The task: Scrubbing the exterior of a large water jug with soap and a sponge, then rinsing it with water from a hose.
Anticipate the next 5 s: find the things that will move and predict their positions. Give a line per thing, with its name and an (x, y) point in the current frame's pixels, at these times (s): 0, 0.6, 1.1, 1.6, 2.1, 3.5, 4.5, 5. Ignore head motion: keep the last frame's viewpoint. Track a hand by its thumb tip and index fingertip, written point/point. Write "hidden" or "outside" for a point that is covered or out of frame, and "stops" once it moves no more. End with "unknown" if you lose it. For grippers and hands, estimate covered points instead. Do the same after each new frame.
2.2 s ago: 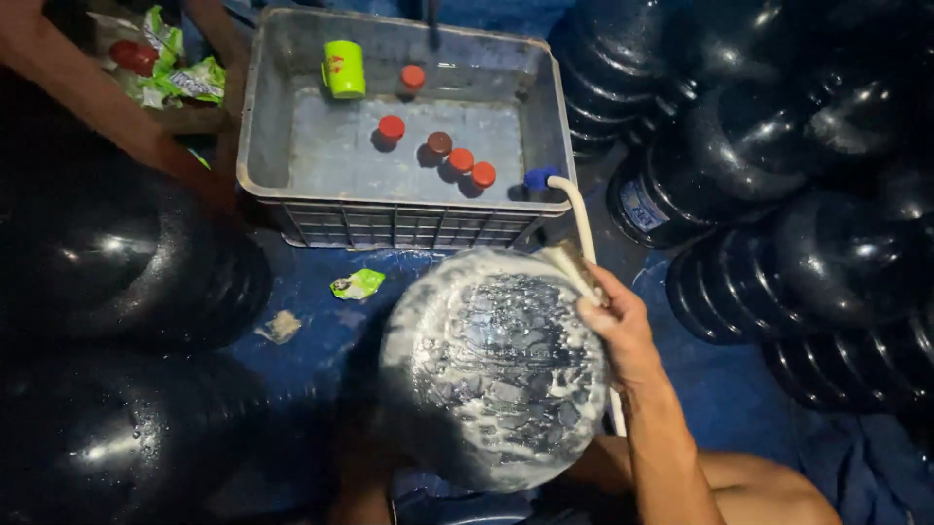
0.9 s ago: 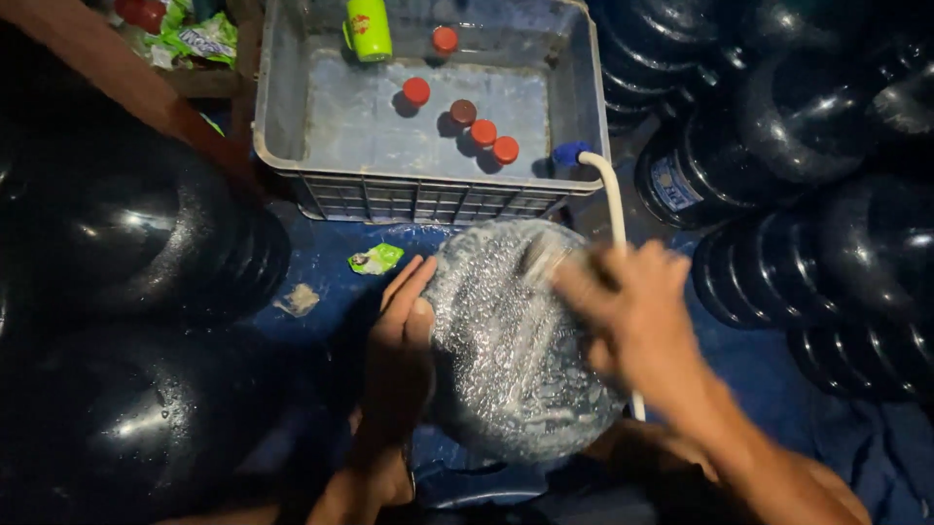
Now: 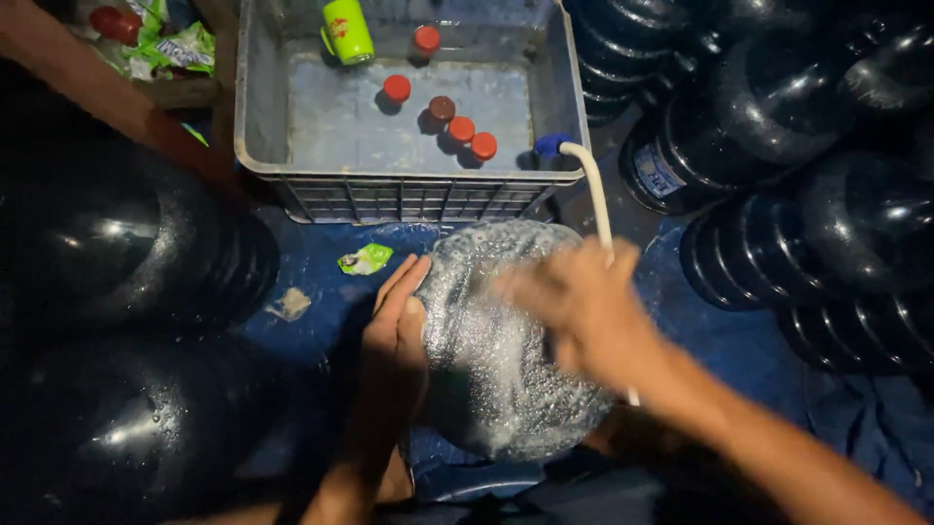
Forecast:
large soapy water jug: (511, 343) (493, 332) (483, 321) (433, 302) (427, 298) (424, 298) (436, 311) (420, 303)
brown scrubbing sponge: (504, 284) (498, 412) (569, 256) (524, 383) (552, 273) (495, 371) (510, 383) (550, 298)
left hand: (408, 304)/(428, 265) (377, 306)/(400, 267) (363, 287)/(397, 239) (469, 272)/(393, 204) (471, 269)/(420, 196) (474, 276)/(473, 223) (464, 305)/(487, 256) (443, 299)/(473, 256)
right hand: (542, 292)/(492, 279) (555, 423)/(479, 432) (609, 319)/(573, 259) (547, 407)/(526, 394) (566, 316)/(566, 277) (535, 370)/(524, 339) (542, 419)/(478, 389) (545, 334)/(568, 296)

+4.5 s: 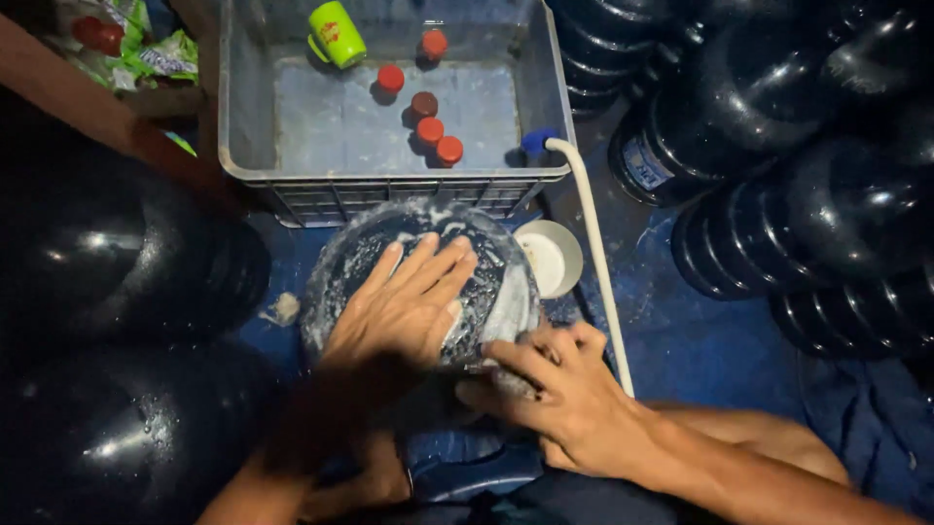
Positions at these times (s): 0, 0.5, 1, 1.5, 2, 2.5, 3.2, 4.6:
large soapy water jug: (420, 314) (405, 306) (397, 306) (410, 312) (445, 349) (460, 359) (402, 326) (381, 319)
brown scrubbing sponge: (493, 382) (534, 297) (470, 390) (508, 261) (481, 346) (460, 287) (484, 365) (447, 356)
left hand: (448, 307)/(470, 257) (428, 301)/(457, 257) (421, 299)/(451, 261) (433, 312)/(455, 271) (406, 299)/(415, 261) (359, 301)/(401, 215) (409, 289)/(391, 231) (430, 260)/(404, 212)
right hand: (526, 417)/(462, 389) (531, 332)/(552, 294) (508, 445)/(456, 408) (574, 323)/(514, 260) (543, 383)/(454, 364) (521, 352)/(439, 297) (515, 419)/(496, 378) (453, 429)/(447, 365)

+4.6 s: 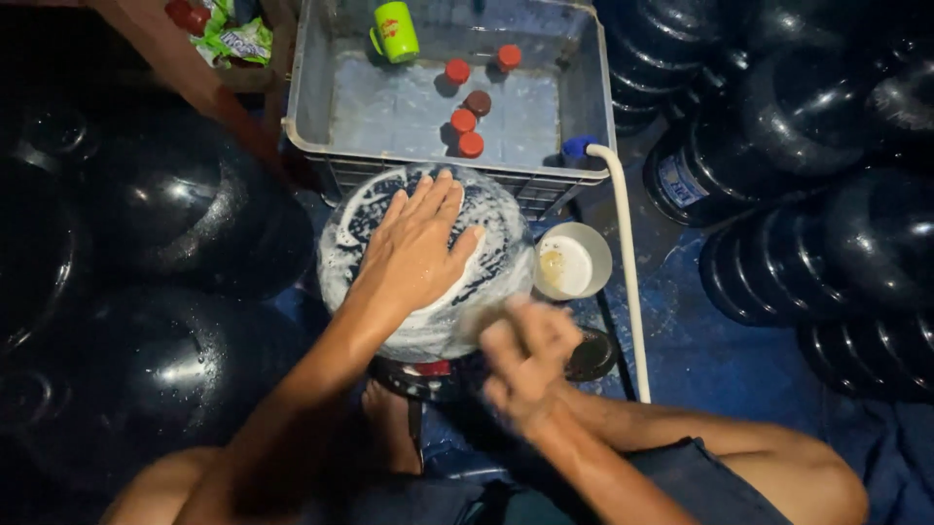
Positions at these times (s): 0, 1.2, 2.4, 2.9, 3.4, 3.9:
large soapy water jug: (426, 280) (427, 301) (428, 301) (423, 311) stops
brown scrubbing sponge: (485, 321) (524, 347) (450, 376) (544, 297) (472, 380) (544, 270)
left hand: (479, 228)/(457, 186) (467, 273)/(488, 238) (451, 261)/(471, 234) (457, 291)/(478, 269) (467, 305)/(488, 294) (454, 301)/(462, 275)
right hand: (485, 386)/(482, 332) (538, 370)/(531, 340) (521, 423)/(461, 378) (543, 326)/(560, 298) (532, 398)/(482, 381) (575, 329)/(547, 279)

